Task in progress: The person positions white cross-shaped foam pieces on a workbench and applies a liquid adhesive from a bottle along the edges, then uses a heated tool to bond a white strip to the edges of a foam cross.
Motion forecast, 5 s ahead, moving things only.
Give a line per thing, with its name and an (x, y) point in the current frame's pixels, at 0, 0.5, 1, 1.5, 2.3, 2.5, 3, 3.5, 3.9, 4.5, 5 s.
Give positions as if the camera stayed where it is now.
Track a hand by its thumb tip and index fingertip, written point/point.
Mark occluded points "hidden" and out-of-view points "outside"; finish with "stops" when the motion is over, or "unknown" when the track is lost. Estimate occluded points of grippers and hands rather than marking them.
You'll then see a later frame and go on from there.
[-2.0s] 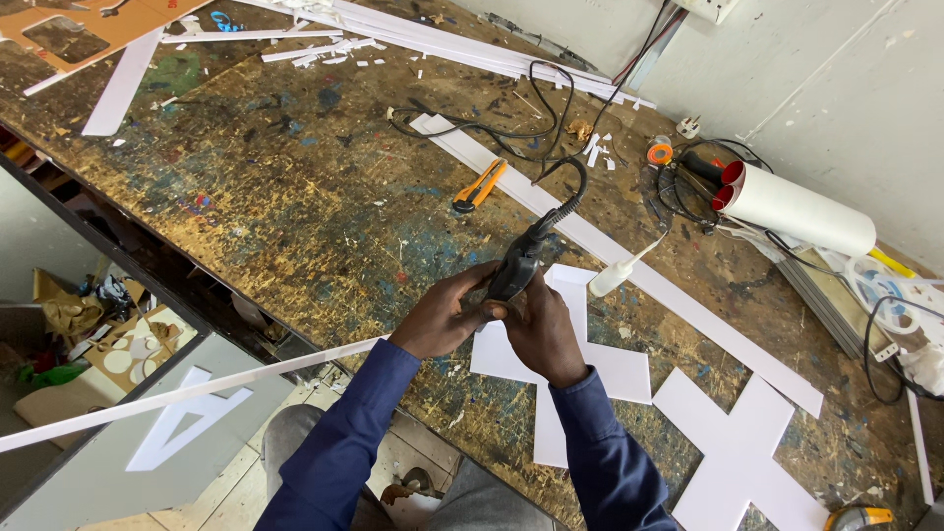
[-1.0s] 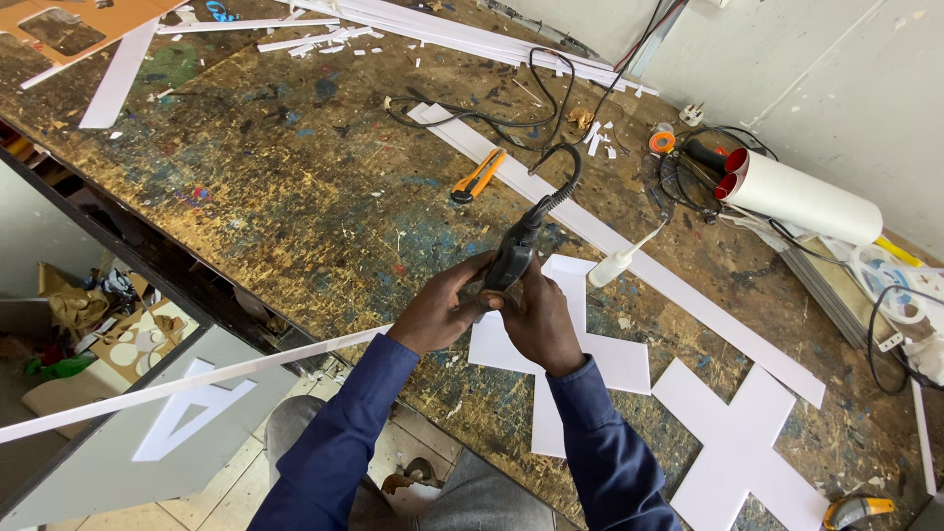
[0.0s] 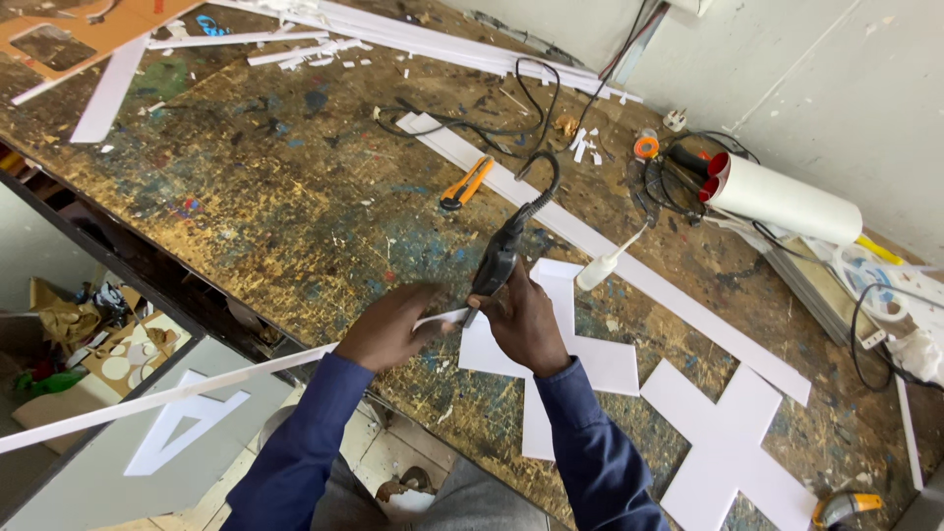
long thin white strip: (236, 378) (237, 385) (243, 436) (265, 450) (448, 333) (254, 471) (265, 437) (258, 430) (262, 425) (280, 436) (308, 439)
left hand: (447, 320)/(452, 285) (431, 329)/(429, 327) (431, 340)/(435, 333) (432, 347)/(435, 337) (465, 335)/(460, 293) (482, 329)/(471, 291) (506, 313)/(496, 252) (494, 304)/(491, 256) (482, 299)/(484, 265) (435, 340)/(439, 326) (467, 344)/(438, 322)
right hand: (473, 298)/(488, 266) (473, 302)/(489, 271) (471, 301)/(486, 277) (473, 301)/(486, 277) (474, 301)/(487, 273) (476, 302)/(489, 272) (488, 309)/(494, 270) (486, 308)/(499, 271) (482, 302)/(494, 275) (473, 299)/(487, 280) (466, 298)/(485, 273)

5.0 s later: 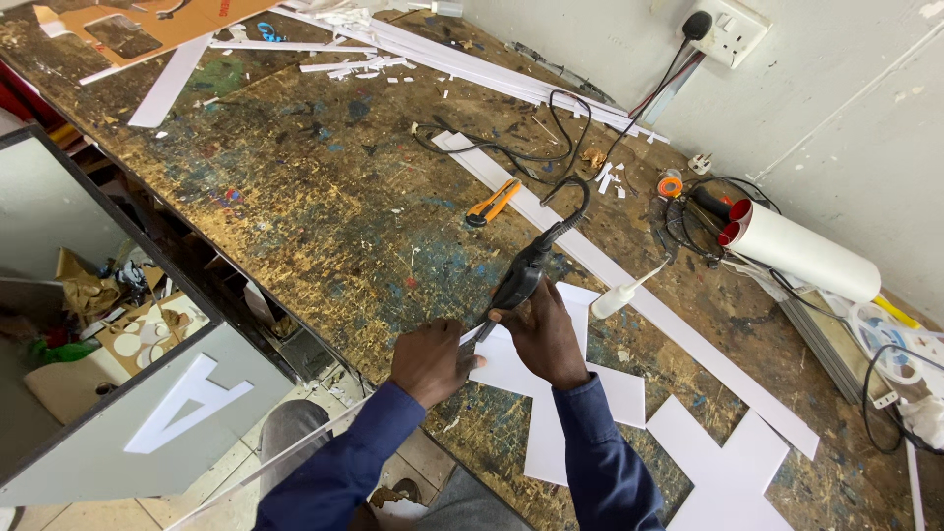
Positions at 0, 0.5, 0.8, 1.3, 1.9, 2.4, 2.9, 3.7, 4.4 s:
black hair straightener: (521, 277) (520, 278) (518, 281) (532, 276) (496, 229) stops
white foam cross: (553, 385) (553, 385) (553, 385) (553, 385) (553, 385) (547, 421) (546, 406) (537, 402) (534, 400)
long thin white strip: (317, 432) (317, 430) (313, 434) (302, 439) (317, 430) (302, 402) (484, 347) (485, 358) (486, 360)
left hand: (480, 355)/(452, 331) (479, 362)/(455, 329) (478, 360)/(453, 332) (477, 361)/(455, 329) (479, 361)/(458, 325) (473, 369)/(465, 341) (468, 364)/(464, 357) (466, 406)/(471, 376) (484, 404)/(476, 381)
right hand: (485, 309)/(505, 286) (487, 311)/(507, 284) (487, 309)/(507, 284) (493, 308)/(502, 286) (504, 272)/(506, 263) (512, 349)/(502, 345) (510, 348)/(517, 362) (509, 347)/(500, 347) (506, 348)/(500, 338)

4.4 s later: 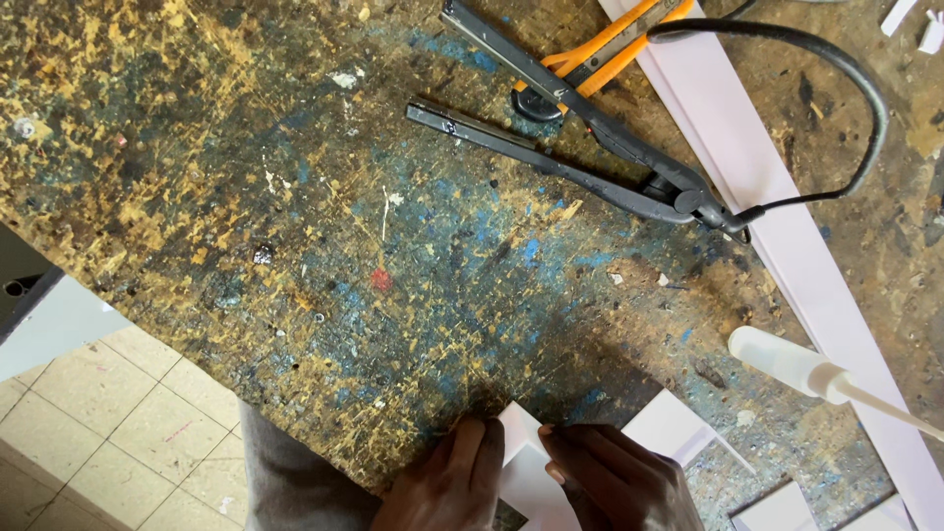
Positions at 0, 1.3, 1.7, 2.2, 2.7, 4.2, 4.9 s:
glue bottle with long nozzle: (789, 364) (789, 364) (789, 364) (789, 364) (789, 364) (799, 346) outside
white foam cross: (578, 499) (571, 492) (570, 497) (566, 509) outside outside outside
long thin white strip: (515, 423) (513, 432) (512, 427) (513, 426) (513, 445) outside outside
left hand: (501, 467)/(495, 424) (518, 471)/(492, 418) (503, 462)/(490, 415) (511, 466)/(506, 419) (518, 493)/(511, 454) (489, 503)/(503, 470) (499, 498)/(499, 447)
right hand: (553, 465)/(544, 435) (545, 469)/(548, 436) (555, 459)/(537, 419) (555, 464)/(540, 426) (547, 472)/(523, 418) (752, 354)/(792, 328) outside

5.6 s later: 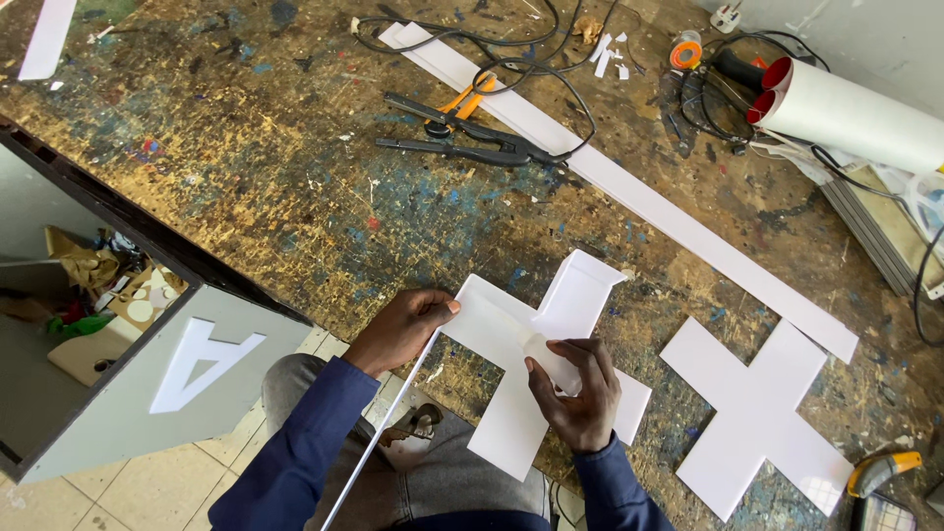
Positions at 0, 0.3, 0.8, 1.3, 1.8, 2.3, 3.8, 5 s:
glue bottle with long nozzle: (552, 364) (556, 362) (555, 358) (568, 357) (564, 355) (564, 353) (561, 359) (580, 358)
left hand: (457, 306)/(448, 327) (457, 307)/(453, 327) (459, 305)/(456, 327) (459, 305)/(454, 324) (461, 303)/(456, 326) (463, 298)/(432, 330) (454, 319)/(453, 322) (451, 325)/(446, 315)
right hand: (532, 363)/(551, 347) (533, 360)/(553, 346) (532, 359)/(553, 342) (548, 349)/(567, 344) (545, 351)/(563, 344) (546, 347)/(564, 343) (545, 350)/(560, 350) (570, 348)/(577, 347)

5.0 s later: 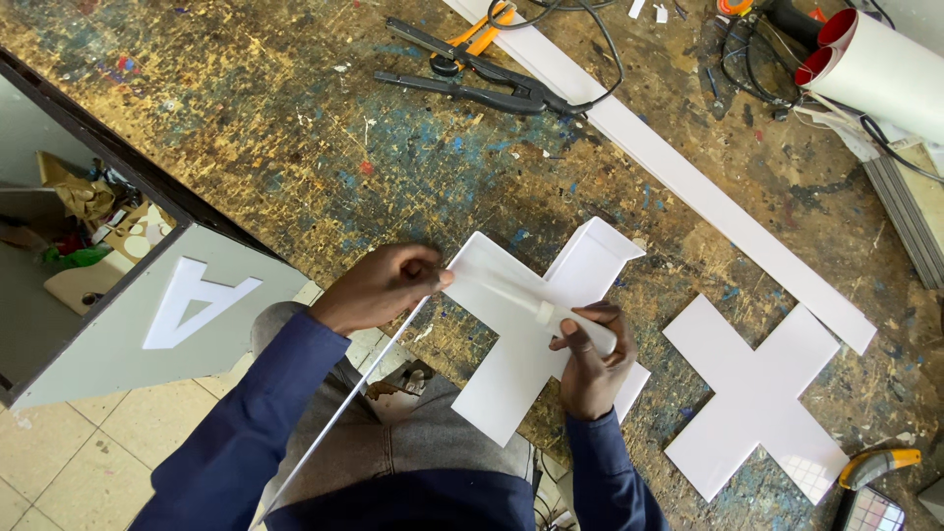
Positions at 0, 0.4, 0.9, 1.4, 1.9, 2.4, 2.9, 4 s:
glue bottle with long nozzle: (578, 327) (588, 291) (494, 153) (476, 146) stops
white foam cross: (537, 329) (531, 322) (518, 290) (505, 277) (499, 281) (498, 278) (497, 277) (480, 256)
long thin white strip: (376, 363) (377, 357) (437, 264) (446, 257) (450, 262) (450, 261) (451, 260) (444, 221)
left hand: (442, 284)/(439, 273) (432, 293)/(434, 261) (428, 284)/(430, 275) (431, 315)/(435, 288) (436, 318)/(443, 296) (433, 315)/(437, 290) (431, 314)/(436, 290) (443, 241)/(443, 240)
right hand: (569, 317)/(576, 316) (584, 311)/(604, 276) (489, 175)/(490, 146) (474, 231)/(455, 220) (475, 232)/(458, 234) (475, 232)/(460, 234) (474, 230)/(461, 235) (473, 209)/(470, 206)

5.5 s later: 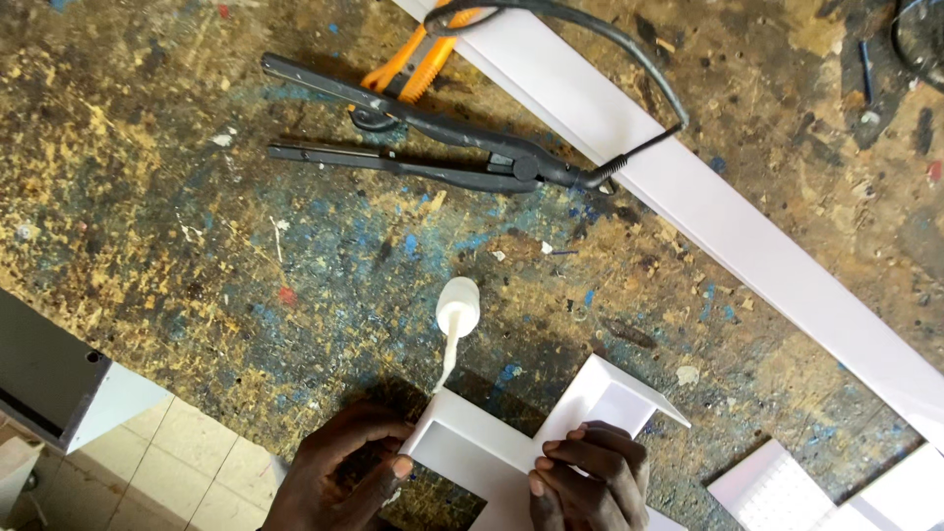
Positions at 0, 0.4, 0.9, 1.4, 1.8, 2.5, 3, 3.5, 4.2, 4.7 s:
white foam cross: (538, 479) outside outside outside outside outside outside outside outside outside
long thin white strip: (420, 425) (398, 488) outside outside outside outside outside outside outside outside
left hand: (404, 453)/(420, 437) (382, 530)/(388, 507) outside (368, 527)/(376, 519) (368, 530)/(371, 511) outside/(365, 504) (372, 521)/(365, 475) (370, 520)/(364, 482) (372, 521)/(364, 483) (389, 513)/(376, 459)
right hand: (538, 477)/(537, 462) (521, 505)/(523, 507) (528, 527)/(524, 521) outside outside (604, 497)/(597, 480) (599, 486)/(598, 467) (595, 477)/(588, 457) (696, 503)/(703, 474) (704, 497)/(678, 467)

